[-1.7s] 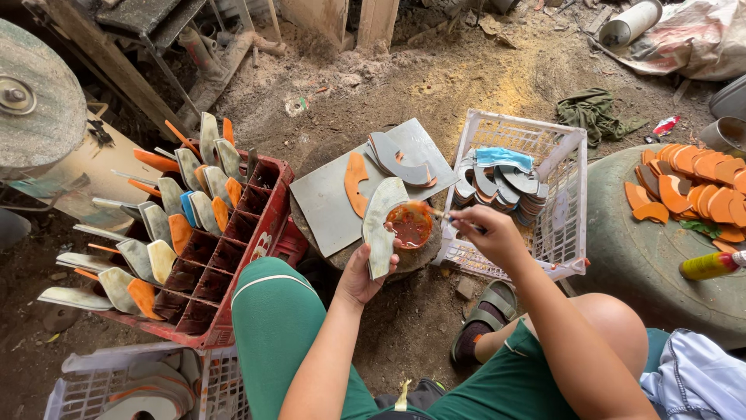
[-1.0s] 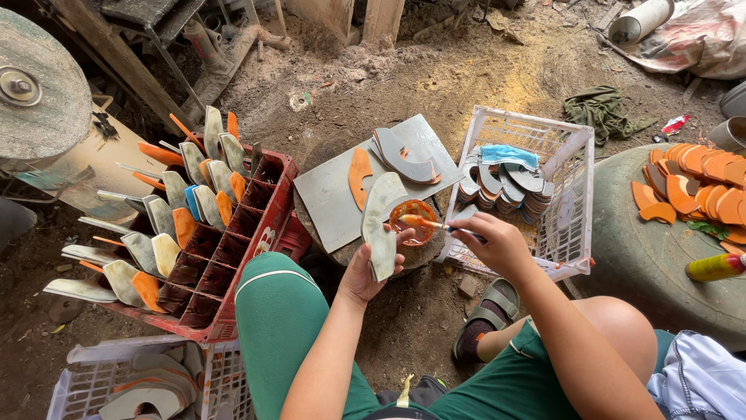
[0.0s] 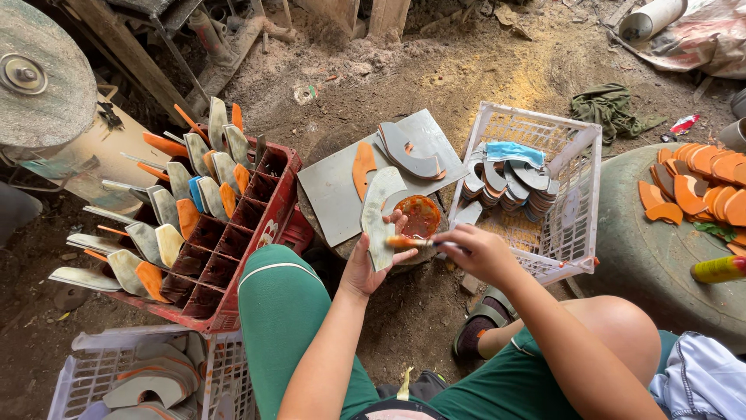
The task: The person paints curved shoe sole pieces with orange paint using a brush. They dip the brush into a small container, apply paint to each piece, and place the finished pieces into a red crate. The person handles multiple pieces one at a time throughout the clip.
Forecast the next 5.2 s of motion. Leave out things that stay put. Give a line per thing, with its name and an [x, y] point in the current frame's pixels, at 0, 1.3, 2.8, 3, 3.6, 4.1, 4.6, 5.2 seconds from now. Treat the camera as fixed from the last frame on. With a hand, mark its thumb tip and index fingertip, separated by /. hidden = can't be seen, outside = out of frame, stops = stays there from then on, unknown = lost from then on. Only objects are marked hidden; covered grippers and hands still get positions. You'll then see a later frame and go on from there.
pale gray curved sole piece: [375, 215] [367, 212] [381, 210] [392, 216] [399, 224] [365, 211] [349, 222] [237, 191]
blue-handled paintbrush: [431, 243] [439, 219] [429, 249] [431, 230] [437, 219] [436, 220] [435, 216] [449, 199]
left hand: [363, 234]/[387, 219] [356, 225]/[379, 214] [369, 228]/[393, 214] [383, 231]/[407, 218] [386, 234]/[411, 226] [355, 229]/[376, 216] [332, 253]/[335, 222] [183, 196]/[185, 193]
right hand: [443, 249]/[437, 237] [442, 225]/[445, 222] [441, 259]/[434, 250] [442, 238]/[439, 231] [442, 224]/[441, 218] [438, 227]/[443, 219] [432, 226]/[445, 205] [296, 192]/[297, 173]

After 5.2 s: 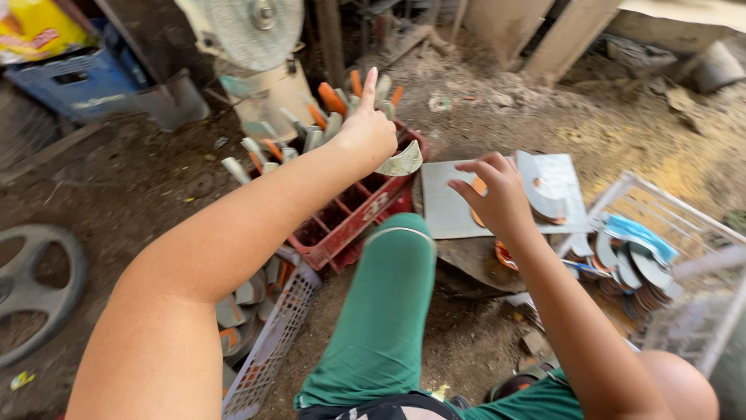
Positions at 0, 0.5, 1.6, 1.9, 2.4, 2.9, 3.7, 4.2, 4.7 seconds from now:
pale gray curved sole piece: [400, 163] [347, 170] [334, 140] [336, 145] [335, 148] [331, 154] stops
left hand: [359, 149]/[360, 147] [328, 163]/[323, 158] [321, 150]/[341, 140] [324, 154]/[338, 149] [315, 160]/[352, 146] [346, 223]/[352, 207] [327, 213]/[328, 200] [331, 213]/[331, 199] [342, 201]/[342, 185]
right hand: [453, 186]/[462, 170] [342, 116]/[351, 114] [324, 130]/[337, 127] [327, 131]/[338, 129] [332, 129]/[341, 127] [332, 131]/[345, 132] [333, 141]/[343, 137] [330, 134]/[341, 137] [413, 119]/[425, 118]

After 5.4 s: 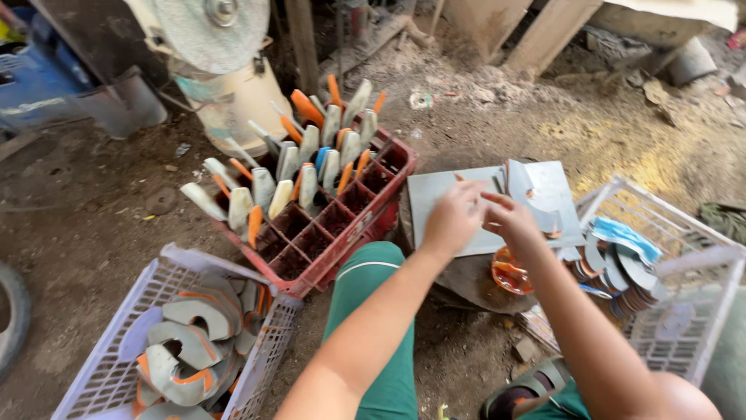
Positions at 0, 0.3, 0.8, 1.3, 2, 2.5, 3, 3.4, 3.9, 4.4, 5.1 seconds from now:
blue-handled paintbrush: [522, 272] [522, 272] [522, 272] [528, 265] [608, 268] [534, 263] [539, 278] [558, 270] [555, 245] [543, 245] [555, 245]
orange curved sole piece: [479, 203] [478, 213] [471, 195] [468, 219] [478, 212] [505, 228] [488, 213] [486, 215] [507, 218] [500, 216] [505, 224]
left hand: [483, 206]/[484, 183] [461, 202]/[455, 181] [473, 217]/[485, 215] [465, 236]/[475, 235] [466, 223]/[479, 224] [489, 234]/[495, 242] [470, 219]/[479, 230] [475, 219]/[479, 234] [494, 229]/[493, 241] stops
right hand: [495, 200]/[484, 189] [499, 208]/[488, 208] [524, 245]/[525, 230] [542, 274]/[543, 267] [615, 288]/[613, 274] [532, 264]/[531, 250] [535, 286]/[537, 278] [562, 283]/[563, 274] [546, 263]/[546, 255] [536, 263]/[538, 259] [545, 262]/[544, 257]

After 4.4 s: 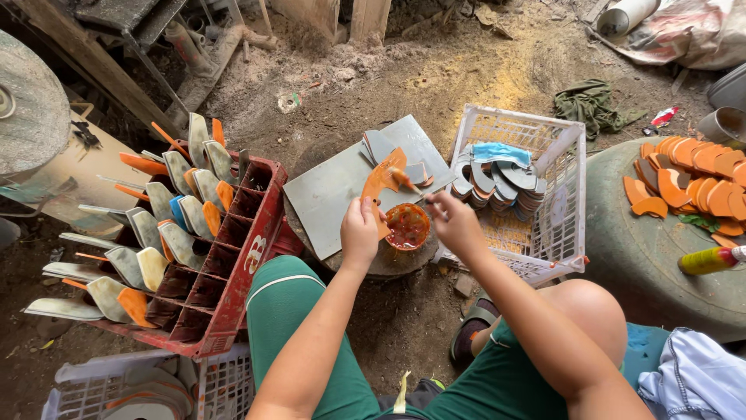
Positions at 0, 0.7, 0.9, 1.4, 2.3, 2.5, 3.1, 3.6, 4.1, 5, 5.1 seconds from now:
blue-handled paintbrush: [424, 197] [433, 193] [414, 204] [422, 207] [426, 232] [433, 219] [430, 199] [412, 213] [432, 197] [451, 199] [449, 203]
orange curved sole piece: [377, 186] [383, 192] [382, 191] [383, 193] [366, 190] [366, 191] [384, 191] [388, 197] [379, 191] stops
left hand: [367, 199]/[374, 211] [368, 203]/[376, 213] [366, 205]/[375, 213] [368, 206]/[376, 215] [351, 198]/[362, 202] [347, 197]/[360, 202] [380, 214]/[378, 210] [382, 214]/[383, 208] [373, 211]/[375, 204] [363, 205]/[373, 207] [359, 204]/[370, 199]
right hand: [424, 215]/[425, 211] [429, 211]/[428, 207] [423, 219]/[421, 209] [423, 211]/[421, 207] [431, 240]/[436, 237] [437, 226]/[439, 220] [432, 214]/[430, 208] [422, 218]/[416, 210] [435, 215]/[433, 208] [455, 210]/[454, 203] [453, 212]/[451, 207]

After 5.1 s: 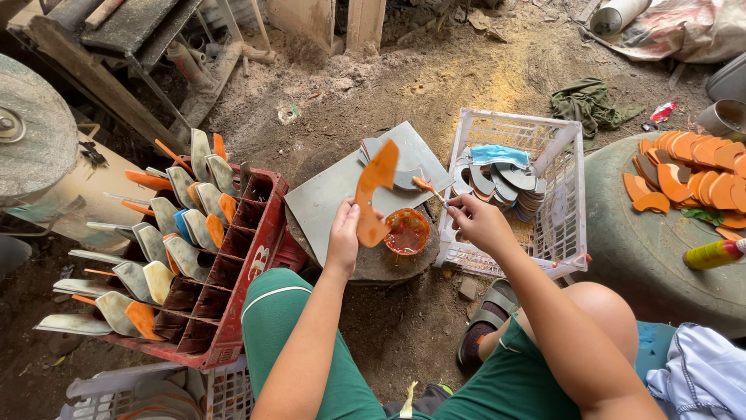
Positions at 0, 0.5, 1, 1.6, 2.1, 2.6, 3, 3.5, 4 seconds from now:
blue-handled paintbrush: [444, 201] [429, 233] [438, 220] [441, 213] [422, 210] [429, 230] [438, 216] [421, 218] [419, 216]
orange curved sole piece: [371, 189] [365, 181] [365, 190] [379, 198] [387, 197] [381, 207] [380, 206] [394, 209] [397, 210]
left hand: [356, 206]/[366, 200] [371, 210]/[366, 194] [370, 225]/[356, 208] [373, 234]/[367, 214] [375, 237]/[370, 216] [371, 242]/[365, 220] [370, 241]/[365, 220] [381, 241]/[378, 221] [384, 243]/[381, 222]
right hand: [449, 210]/[447, 205] [430, 239]/[432, 232] [448, 230]/[447, 229] [448, 227]/[445, 217] [433, 216]/[431, 215] [435, 235]/[437, 231] [444, 226]/[445, 220] [429, 223]/[431, 222] [430, 220]/[429, 216]

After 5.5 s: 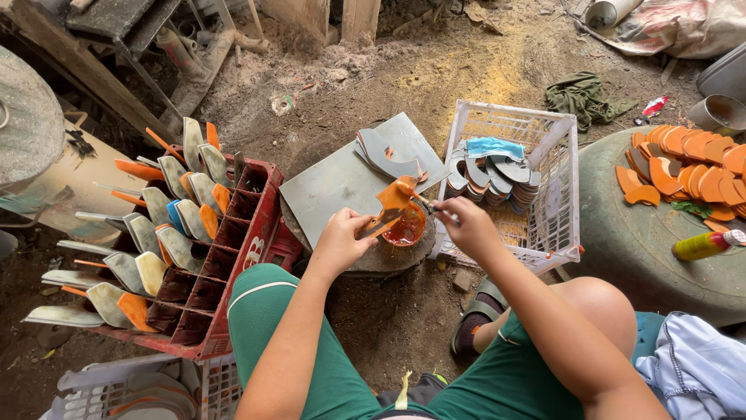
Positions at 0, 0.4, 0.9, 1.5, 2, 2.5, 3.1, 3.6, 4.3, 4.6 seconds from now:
blue-handled paintbrush: [429, 204] [435, 197] [439, 192] [416, 220] [438, 195] [437, 194] [403, 227] [417, 207] [439, 191] [433, 217]
orange curved sole piece: [393, 203] [390, 206] [392, 203] [380, 197] [395, 203] [394, 200] [376, 186] [382, 185] [373, 188] [357, 184]
left hand: [374, 243]/[371, 218] [375, 242]/[367, 221] [376, 242]/[366, 221] [376, 232]/[360, 212] [383, 243]/[374, 219] [386, 238]/[371, 213] [376, 230]/[350, 191] [376, 232]/[354, 192] [346, 199]/[363, 203] [338, 200]/[352, 203]
right hand: [437, 215]/[436, 207] [436, 206]/[437, 199] [447, 202]/[444, 194] [425, 230]/[423, 224] [445, 210]/[443, 198] [441, 205]/[440, 199] [415, 234]/[411, 225] [421, 219]/[421, 214] [436, 201]/[438, 189] [432, 223]/[433, 214]

